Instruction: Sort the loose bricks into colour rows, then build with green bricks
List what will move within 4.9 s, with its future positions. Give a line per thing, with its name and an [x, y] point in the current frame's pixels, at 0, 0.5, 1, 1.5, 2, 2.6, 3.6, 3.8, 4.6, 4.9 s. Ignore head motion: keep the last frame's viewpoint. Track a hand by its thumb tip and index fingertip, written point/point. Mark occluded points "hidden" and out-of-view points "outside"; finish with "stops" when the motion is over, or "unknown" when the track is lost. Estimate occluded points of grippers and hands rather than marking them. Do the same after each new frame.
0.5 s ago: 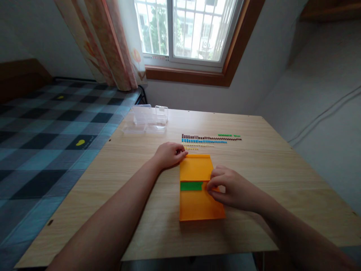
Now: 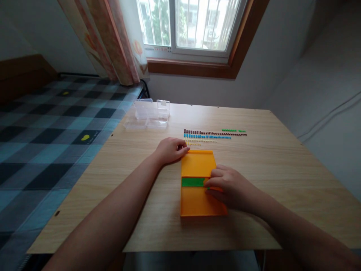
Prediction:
right hand: [209, 190]/[208, 193] [207, 188]/[206, 194] [206, 188]/[207, 194] [205, 191]/[203, 195] [203, 191]/[199, 194] [214, 185]/[210, 188] [211, 187]/[210, 191] stops

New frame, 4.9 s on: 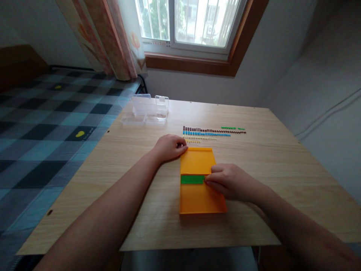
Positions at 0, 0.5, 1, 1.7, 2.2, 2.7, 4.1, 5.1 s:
right hand: [209, 183]/[210, 188] [210, 183]/[210, 189] [227, 146]/[223, 148] [224, 127]/[223, 127] [223, 127]/[222, 129] [221, 125]/[220, 125] [222, 126]/[221, 128] [220, 125]/[219, 126]

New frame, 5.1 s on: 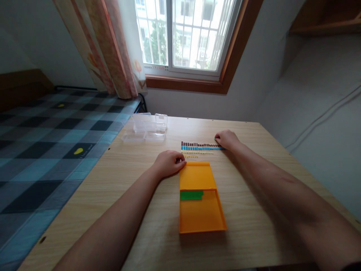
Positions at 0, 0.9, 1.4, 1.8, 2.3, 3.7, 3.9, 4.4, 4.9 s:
small green brick: [215, 139] [215, 140] [215, 153] [204, 212] [206, 214] stops
small green brick: [216, 139] [216, 140] [216, 153] [212, 172] [207, 201] [204, 198] stops
right hand: [217, 139]/[216, 140] [218, 140]/[215, 140] [218, 153]/[215, 154] [206, 212]/[208, 221] [209, 201]/[208, 205] [209, 198]/[210, 204] [208, 197]/[208, 204] stops

